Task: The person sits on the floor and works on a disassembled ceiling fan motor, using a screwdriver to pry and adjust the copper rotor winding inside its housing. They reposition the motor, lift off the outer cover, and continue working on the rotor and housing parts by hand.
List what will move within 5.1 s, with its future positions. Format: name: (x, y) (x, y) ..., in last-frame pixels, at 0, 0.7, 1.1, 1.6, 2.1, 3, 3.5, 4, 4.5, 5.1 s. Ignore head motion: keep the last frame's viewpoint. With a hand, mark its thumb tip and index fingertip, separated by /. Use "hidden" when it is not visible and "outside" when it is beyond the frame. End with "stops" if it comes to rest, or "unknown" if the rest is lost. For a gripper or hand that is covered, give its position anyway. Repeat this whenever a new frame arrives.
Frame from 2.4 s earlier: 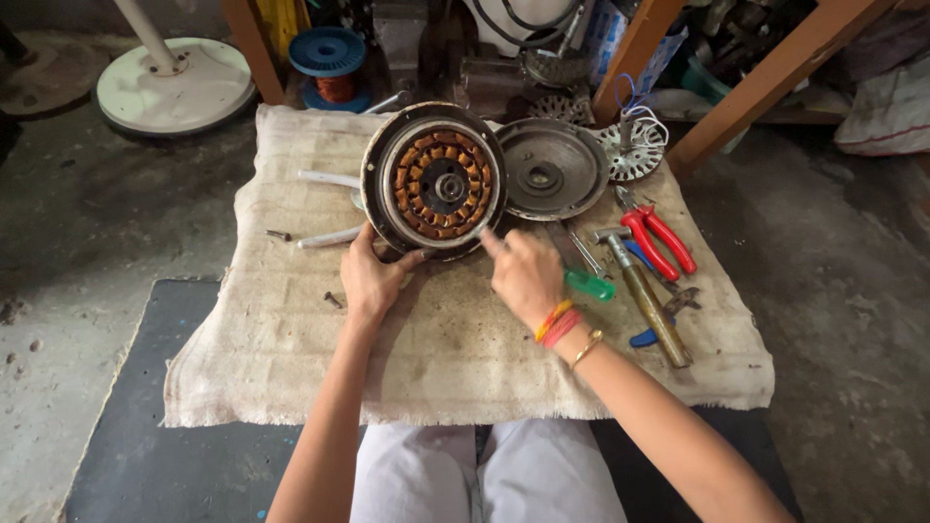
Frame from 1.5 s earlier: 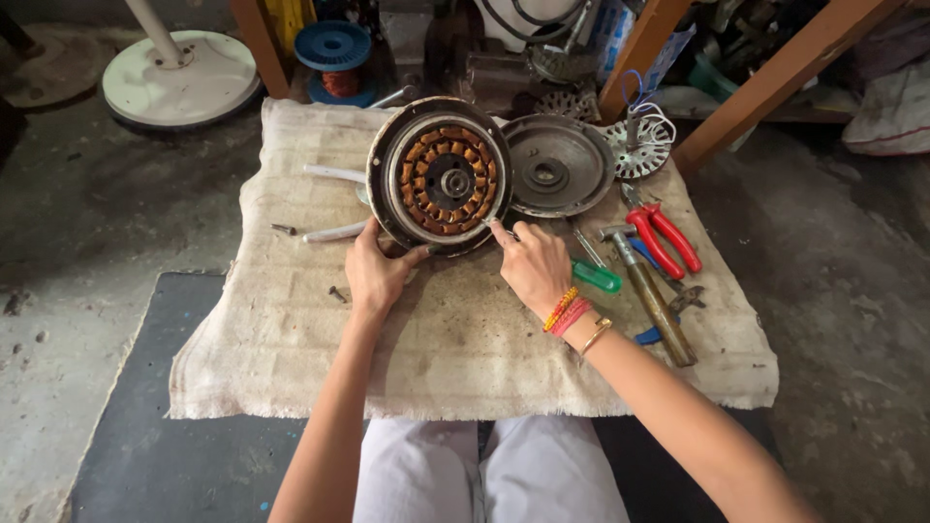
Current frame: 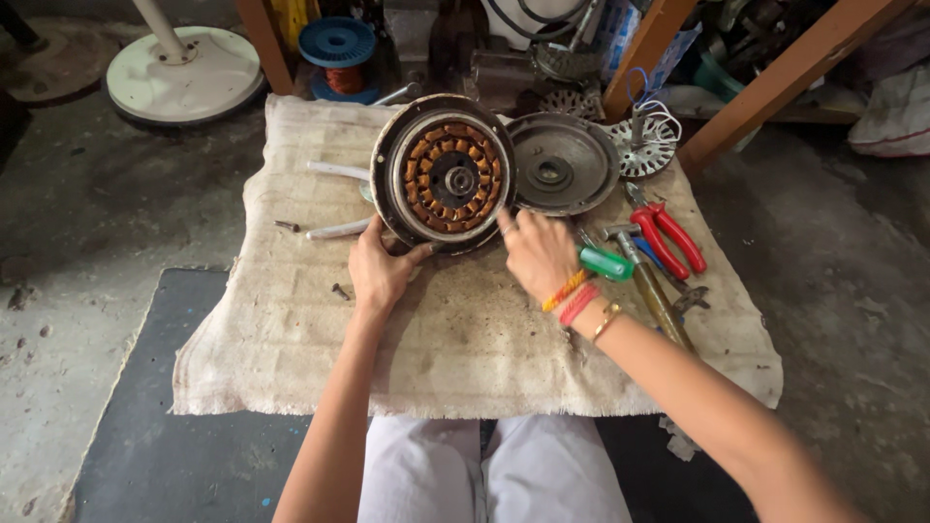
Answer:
green-handled screwdriver: (586, 256) (583, 264) (579, 274) (575, 278) (593, 263) (601, 243) (590, 259) (590, 262) (599, 264) (580, 273)
left hand: (431, 247)/(396, 211) (429, 247)/(394, 210) (429, 249)/(394, 210) (407, 238)/(395, 196) (433, 249)/(399, 209) stops
right hand: (529, 234)/(507, 204) (516, 248)/(499, 218) (515, 244)/(491, 220) (510, 249)/(492, 224) (523, 237)/(509, 212) (529, 234)/(510, 206) (529, 238)/(504, 212) (523, 239)/(499, 217) (529, 249)/(509, 227) (514, 243)/(492, 221)

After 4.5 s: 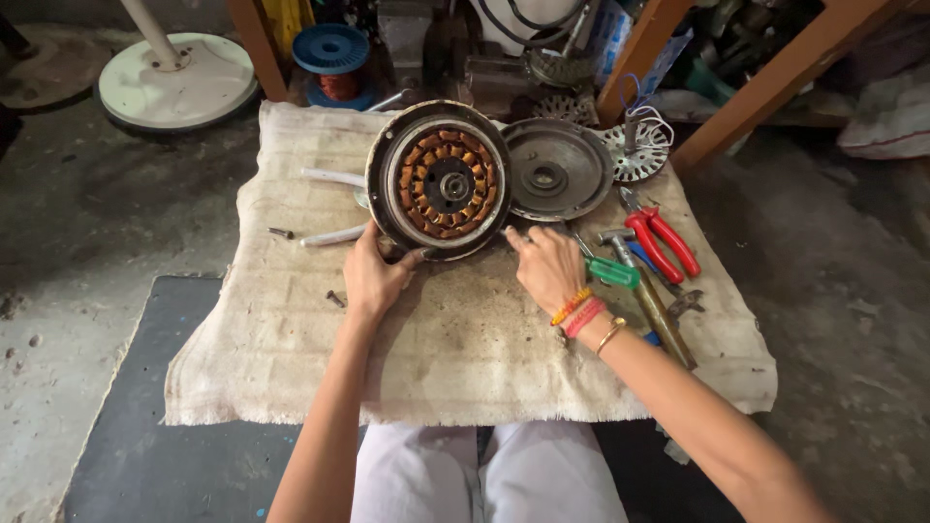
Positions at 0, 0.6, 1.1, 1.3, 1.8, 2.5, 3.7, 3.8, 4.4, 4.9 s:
green-handled screwdriver: (594, 267) (576, 277) (583, 273) (581, 272) (572, 285) (578, 276) (584, 266) stops
left hand: (424, 251)/(392, 214) (423, 252)/(393, 214) (422, 258)/(393, 224) (422, 255)/(392, 214) (388, 241)/(375, 191) (431, 254)/(391, 219) stops
right hand: (524, 253)/(505, 231) (509, 247)/(488, 226) (513, 249)/(498, 222) (511, 243)/(496, 219) (502, 261)/(485, 233) (515, 252)/(495, 224) (518, 246)/(500, 217) (514, 253)/(494, 225) (517, 240)/(498, 214) (517, 244)/(496, 227)

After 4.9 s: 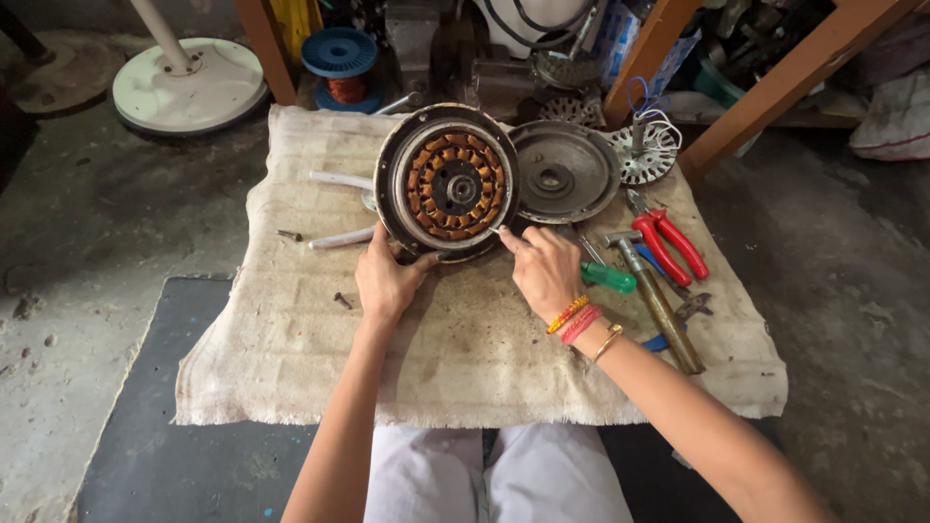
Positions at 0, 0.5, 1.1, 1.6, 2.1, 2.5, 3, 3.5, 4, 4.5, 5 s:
green-handled screwdriver: (589, 272) (594, 261) (586, 271) (596, 257) (585, 272) (590, 269) (603, 251) (604, 251) (603, 241) (599, 185) (600, 172)
left hand: (435, 257)/(396, 224) (436, 256)/(397, 220) (438, 254)/(399, 221) (436, 259)/(397, 220) (414, 247)/(385, 189) (432, 252)/(392, 215) stops
right hand: (523, 246)/(503, 229) (525, 241)/(506, 225) (524, 248)/(503, 223) (525, 242)/(504, 221) (518, 248)/(498, 228) (523, 251)/(502, 227) (529, 243)/(513, 219) (533, 242)/(516, 212) (533, 238)/(509, 220) (526, 210)/(515, 211) (532, 203)/(525, 201)

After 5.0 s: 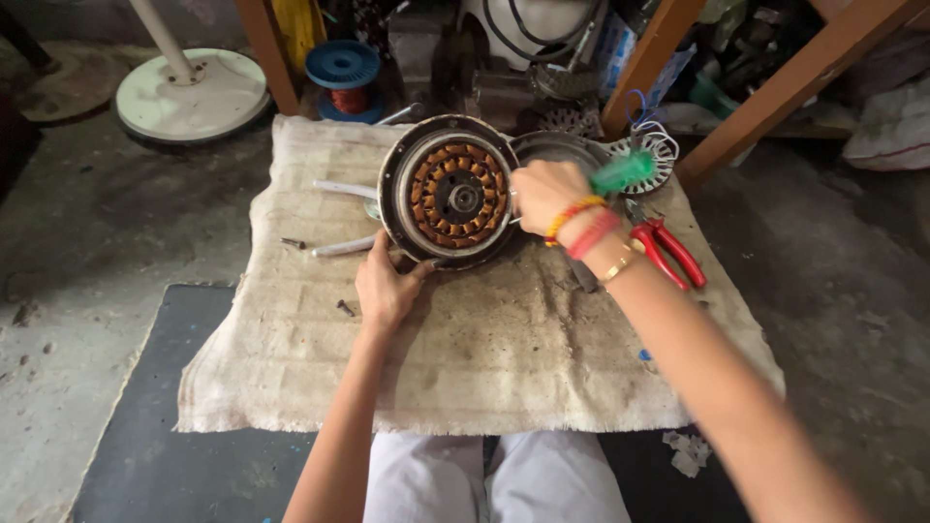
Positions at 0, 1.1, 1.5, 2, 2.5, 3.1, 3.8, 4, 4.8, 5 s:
green-handled screwdriver: (599, 182) (592, 288) (595, 258) (602, 248) (605, 241) (591, 262) (582, 278) (585, 274) (575, 287) (593, 274)
right hand: (532, 211)/(525, 210) (525, 238)/(515, 219) (520, 243)/(504, 230) (524, 239)/(506, 225) (530, 234)/(512, 218) (527, 237)/(505, 220) (519, 241)/(500, 233) (518, 246)/(501, 230) (508, 260)/(493, 238) (526, 251)/(508, 226)

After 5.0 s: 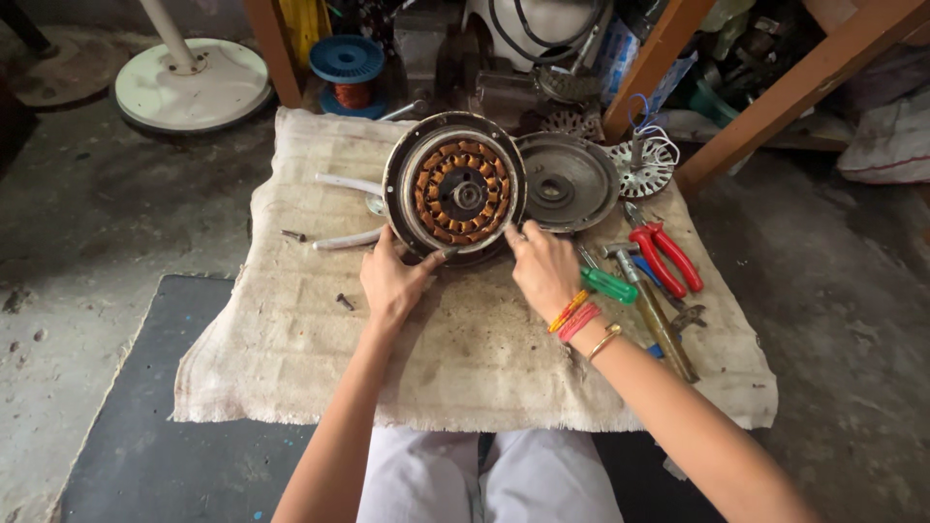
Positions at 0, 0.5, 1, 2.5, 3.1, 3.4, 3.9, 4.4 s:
green-handled screwdriver: (590, 276) (582, 284) (586, 276) (605, 236) (607, 245) (594, 274) (584, 290) (590, 272)
left hand: (444, 254)/(403, 227) (443, 255)/(403, 231) (439, 257)/(401, 227) (440, 262)/(400, 227) (440, 263)/(403, 227) (441, 264)/(400, 225) (438, 263)/(400, 229) (410, 244)/(383, 191)
right hand: (524, 252)/(507, 226) (522, 248)/(502, 225) (526, 250)/(506, 226) (536, 231)/(517, 201) (537, 231)/(517, 208) (527, 249)/(509, 225) (516, 255)/(499, 235) (524, 246)/(505, 226)

